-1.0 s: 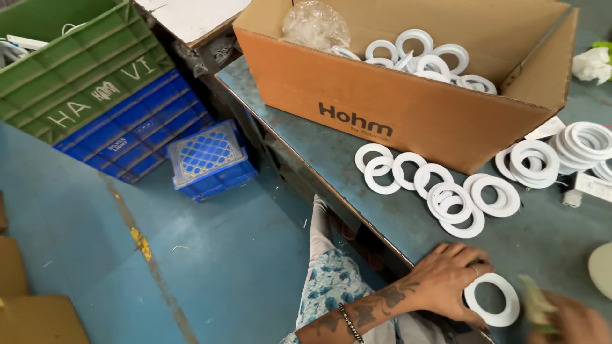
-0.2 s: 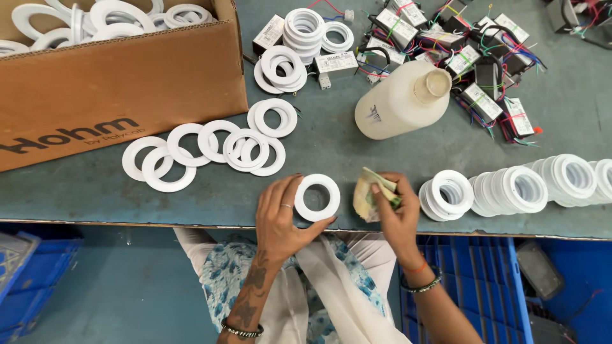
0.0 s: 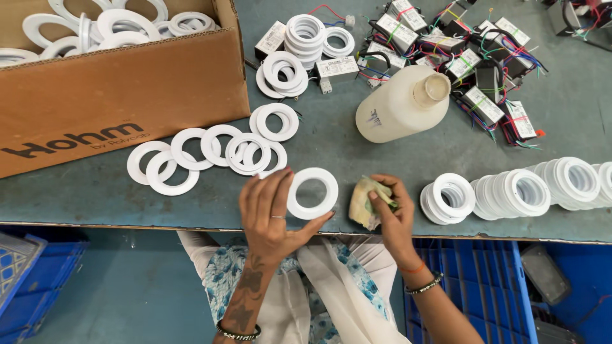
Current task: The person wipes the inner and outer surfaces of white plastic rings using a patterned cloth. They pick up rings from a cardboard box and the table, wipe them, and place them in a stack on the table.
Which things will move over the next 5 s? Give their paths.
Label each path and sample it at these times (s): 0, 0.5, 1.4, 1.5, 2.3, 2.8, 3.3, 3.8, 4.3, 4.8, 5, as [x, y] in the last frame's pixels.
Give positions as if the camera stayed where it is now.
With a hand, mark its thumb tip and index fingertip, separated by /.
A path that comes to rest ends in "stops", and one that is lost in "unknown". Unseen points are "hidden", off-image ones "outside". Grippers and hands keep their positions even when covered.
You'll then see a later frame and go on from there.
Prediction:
white plastic ring: [312, 193] [323, 186] [328, 191] [328, 192] [330, 197] [330, 200] [328, 198] [325, 200] [326, 206] [324, 202] [321, 202]
yellow-green patterned cloth: [368, 202] [363, 203] [360, 207] [361, 207] [345, 185] [344, 203] [379, 204] [351, 196] [340, 215] [366, 205] [351, 202]
left hand: [327, 210]/[290, 176] [338, 205]/[296, 168] [339, 210]/[315, 170] [339, 212]/[316, 172] [338, 221]/[320, 179] [334, 221]/[319, 182] [335, 230]/[320, 163] [330, 226]/[326, 164] [333, 223]/[322, 176] [334, 226]/[324, 166] [331, 233]/[323, 166]
right hand: [372, 192]/[374, 179] [365, 194]/[365, 179] [360, 198]/[362, 189] [361, 197]/[363, 189] [353, 203]/[337, 186] [351, 225]/[338, 204] [390, 219]/[372, 198] [367, 218]/[348, 194] [354, 239]/[336, 216] [385, 221]/[364, 199] [373, 220]/[352, 198]

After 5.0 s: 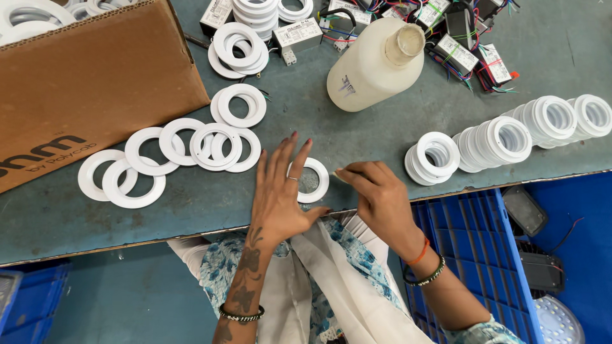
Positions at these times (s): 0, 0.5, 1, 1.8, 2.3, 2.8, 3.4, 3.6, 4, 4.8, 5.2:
white plastic ring: [308, 181] [304, 176] [306, 176] [303, 178] [305, 189] [323, 209] [339, 172] [425, 161] [445, 154] [433, 162] [428, 164]
yellow-green patterned cloth: [339, 176] [316, 165] [317, 187] [319, 226] [358, 210] [349, 222] [342, 186] [338, 184] [329, 178] stops
left hand: [323, 210]/[304, 143] [312, 205]/[301, 142] [306, 203]/[302, 148] [307, 204]/[289, 159] [313, 212]/[270, 176] [331, 241]/[290, 184] [347, 203]/[329, 140] [415, 189]/[426, 125] [437, 177]/[470, 116] [417, 189]/[460, 131] [419, 196]/[444, 143]
right hand: [364, 190]/[339, 172] [341, 183]/[316, 166] [320, 176]/[306, 165] [348, 231]/[319, 223] [365, 205]/[345, 186] [360, 219]/[334, 192] [347, 197]/[343, 171] [332, 203]/[332, 184] [334, 202]/[333, 169] [331, 205]/[333, 170] [331, 208]/[331, 170]

